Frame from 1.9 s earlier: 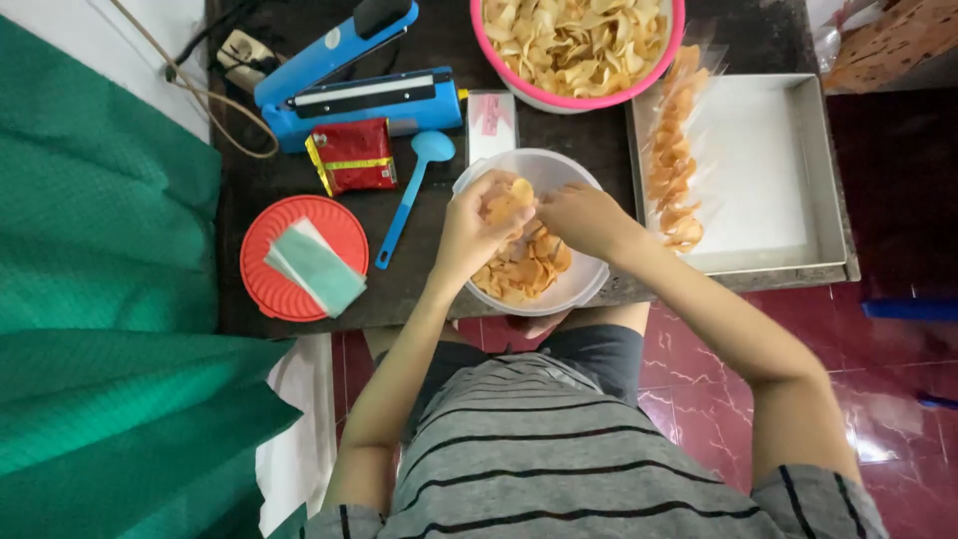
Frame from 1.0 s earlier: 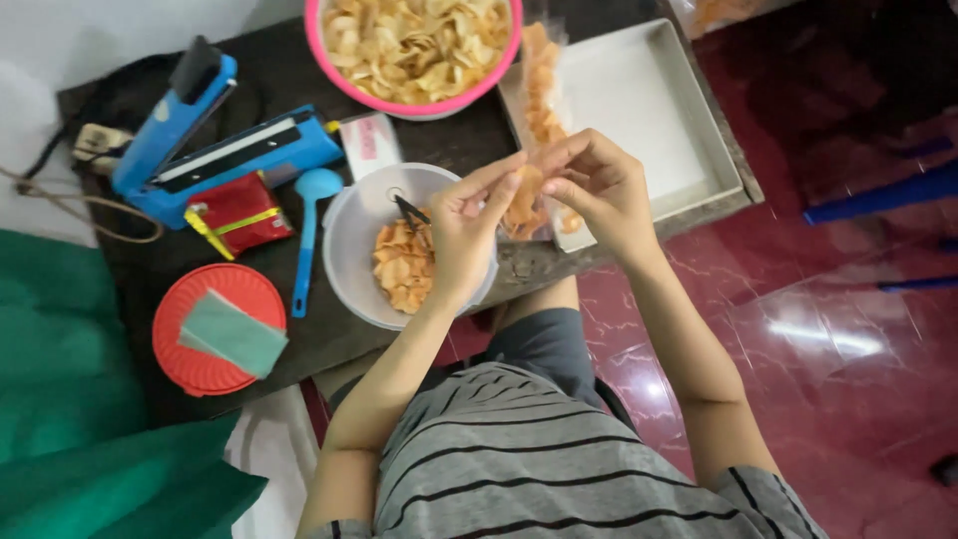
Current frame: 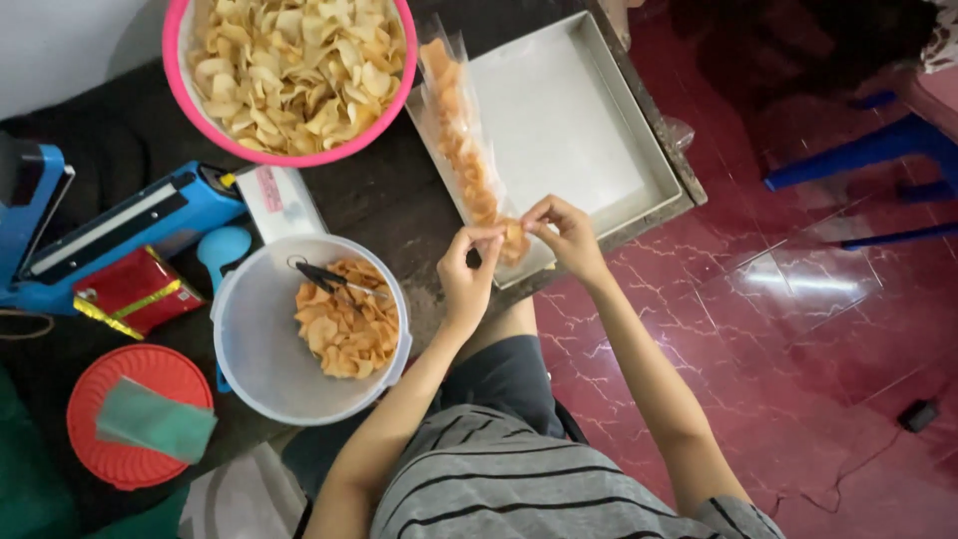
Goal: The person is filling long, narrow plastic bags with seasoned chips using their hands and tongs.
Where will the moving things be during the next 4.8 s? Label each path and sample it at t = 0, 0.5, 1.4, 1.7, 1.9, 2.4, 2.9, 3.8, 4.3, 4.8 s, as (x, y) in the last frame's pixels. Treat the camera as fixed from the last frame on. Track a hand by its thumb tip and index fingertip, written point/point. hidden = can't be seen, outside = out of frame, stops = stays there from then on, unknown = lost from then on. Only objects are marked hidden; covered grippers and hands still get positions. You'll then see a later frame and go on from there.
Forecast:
narrow clear plastic bag: hidden hidden hidden hidden hidden hidden (157, 394) (16, 489) (187, 370) (269, 331)
left hand: (501, 233)/(499, 232) (496, 231)/(487, 236) (441, 313)/(480, 254) (259, 415)/(269, 362) outside (185, 401)/(133, 407) (148, 412)/(111, 413) (30, 482)/(16, 475) (176, 382)/(140, 355) (260, 314)/(255, 311)
right hand: (520, 225)/(523, 220) (516, 226)/(516, 209) (498, 268)/(500, 185) (285, 322)/(241, 297) (82, 449)/(53, 439) (155, 406)/(114, 370) (165, 397)/(141, 349) outside (212, 353)/(194, 339) (255, 307)/(257, 298)

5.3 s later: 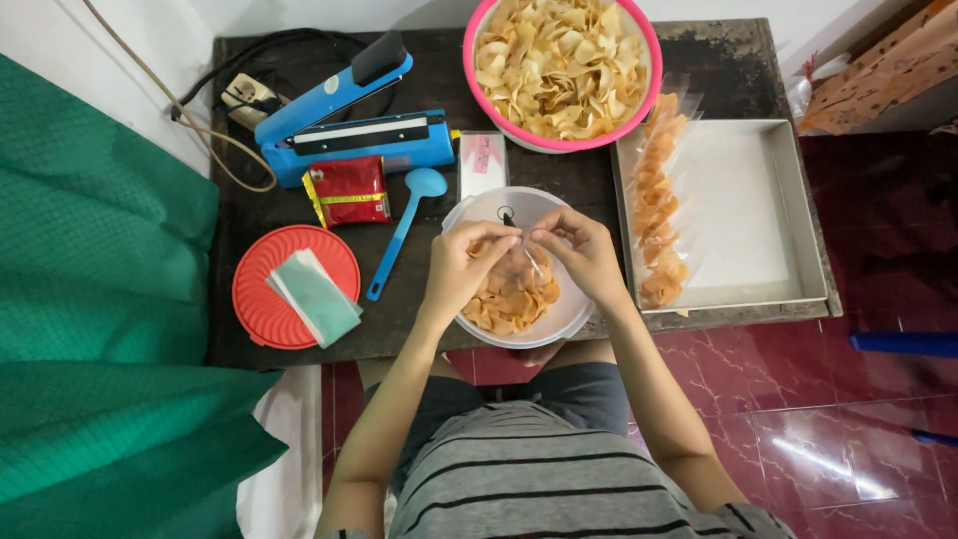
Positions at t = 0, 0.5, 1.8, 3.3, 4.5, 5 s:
narrow clear plastic bag: (522, 255) (513, 265) (523, 260) (517, 284) (498, 278) (503, 288)
left hand: (519, 238)/(519, 235) (523, 258)/(504, 255) (535, 285)/(524, 241) (537, 309)/(537, 271) (515, 277)/(496, 240) (532, 295)/(528, 264)
right hand: (530, 233)/(532, 230) (514, 271)/(518, 256) (531, 253)/(525, 244) (554, 281)/(546, 296) (531, 276)/(526, 263) (538, 304)/(539, 312)

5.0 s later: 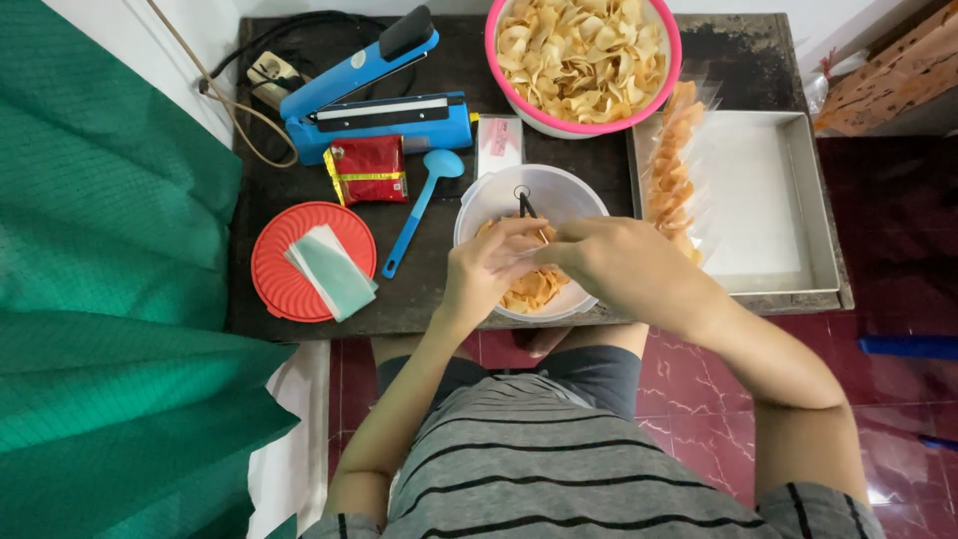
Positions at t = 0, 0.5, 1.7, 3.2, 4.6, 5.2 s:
narrow clear plastic bag: (522, 250) (533, 243) (537, 241) (520, 223) (513, 209) (524, 218)
black-handled metal tongs: (530, 214) (530, 214) hidden (544, 222) (553, 255) hidden
left hand: (550, 261)/(548, 228) (554, 267)/(547, 211) (578, 249)/(565, 208) (546, 221)/(538, 200) (547, 217)/(541, 191) (556, 227)/(551, 203)
right hand: (558, 264)/(558, 272) (563, 256)/(569, 258) (552, 245)/(571, 253) (535, 207)/(524, 211) (575, 252)/(579, 251) (557, 251)/(562, 262)

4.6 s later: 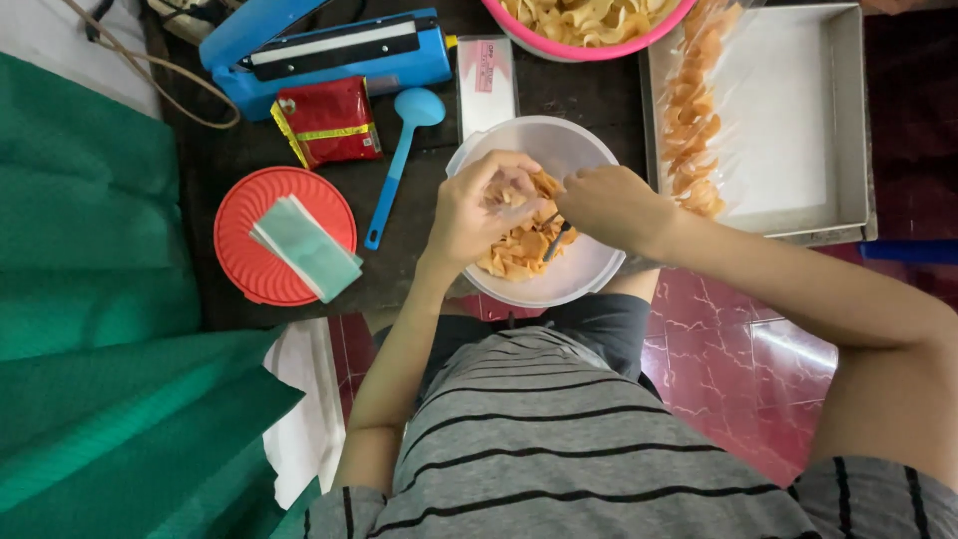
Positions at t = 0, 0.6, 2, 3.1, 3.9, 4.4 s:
narrow clear plastic bag: (509, 196) (523, 208) (515, 207) (506, 208) (498, 199) (489, 199)
black-handled metal tongs: (557, 234) hidden (546, 236) hidden hidden (542, 178)
left hand: (550, 202)/(543, 172) (562, 216)/(556, 189) (552, 217)/(547, 190) (549, 212)/(543, 185) (539, 203)/(527, 176) (528, 198)/(507, 163)
right hand: (579, 214)/(584, 214) (558, 210)/(564, 222) (535, 241)/(557, 236) (561, 188)/(563, 192) (529, 196)/(535, 196) (561, 186)/(568, 177)

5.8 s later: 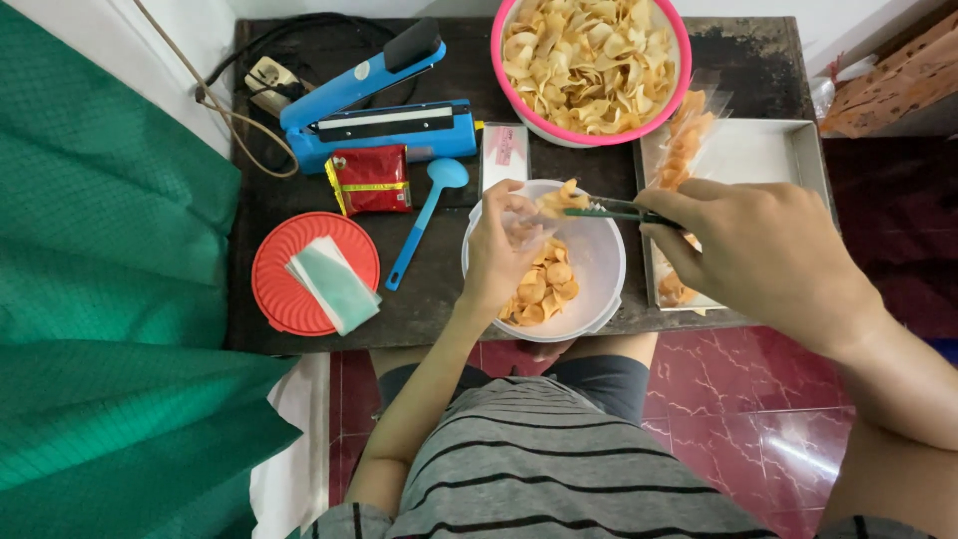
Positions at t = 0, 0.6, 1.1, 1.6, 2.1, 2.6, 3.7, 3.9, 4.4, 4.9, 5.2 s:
narrow clear plastic bag: (524, 225) (524, 227) (526, 233) (527, 236) (527, 236) (530, 234) (539, 218) (532, 223) (509, 220) stops
black-handled metal tongs: (617, 211) (585, 238) (588, 236) (580, 249) (581, 258) (576, 253) (598, 221) (621, 191) (584, 247) (531, 223) (537, 228)
left hand: (550, 230)/(522, 189) (535, 237)/(520, 192) (550, 242)/(528, 199) (545, 246)/(529, 199) (547, 240)/(531, 198) (543, 249)/(531, 199) (562, 239)/(538, 183) (561, 227)/(534, 183) (526, 217)/(503, 174) stops
right hand: (655, 229)/(647, 198) (644, 236)/(653, 271) (646, 239)/(653, 268) (619, 262)/(633, 261) (618, 265)/(636, 275) (658, 266)/(617, 256) (619, 251)/(610, 204) (644, 219)/(647, 174) (604, 261)/(613, 250) (539, 240)/(541, 246) (547, 239)/(550, 243)

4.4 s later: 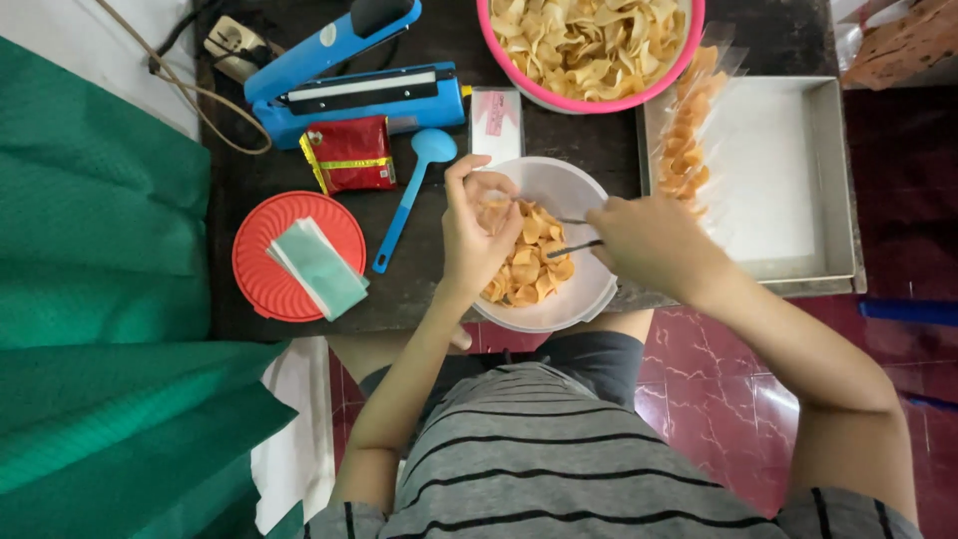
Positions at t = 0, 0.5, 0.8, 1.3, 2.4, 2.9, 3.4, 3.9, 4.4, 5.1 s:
narrow clear plastic bag: (495, 211) (494, 210) (494, 203) (499, 212) (549, 175) (536, 195) (527, 211) (537, 219) (513, 199) (491, 221)
black-handled metal tongs: (578, 235) (524, 202) (531, 208) (543, 220) (684, 133) (652, 157) (630, 174) (596, 203) (612, 158) (532, 232)
left hand: (515, 206)/(487, 162) (516, 204)/(489, 158) (515, 205)/(488, 158) (519, 209)/(494, 163) (574, 189)/(553, 130) (551, 197)/(542, 150) (542, 218)/(535, 173) (543, 229)/(547, 182) (542, 209)/(503, 144) (472, 182)/(491, 127)
right hand: (599, 251)/(609, 238) (533, 220)/(535, 227) (541, 219)/(544, 224) (556, 226)/(564, 217) (700, 148)/(671, 123) (674, 170)/(649, 150) (655, 179)/(629, 168) (614, 208)/(600, 193) (644, 183)/(643, 156) (557, 234)/(548, 217)

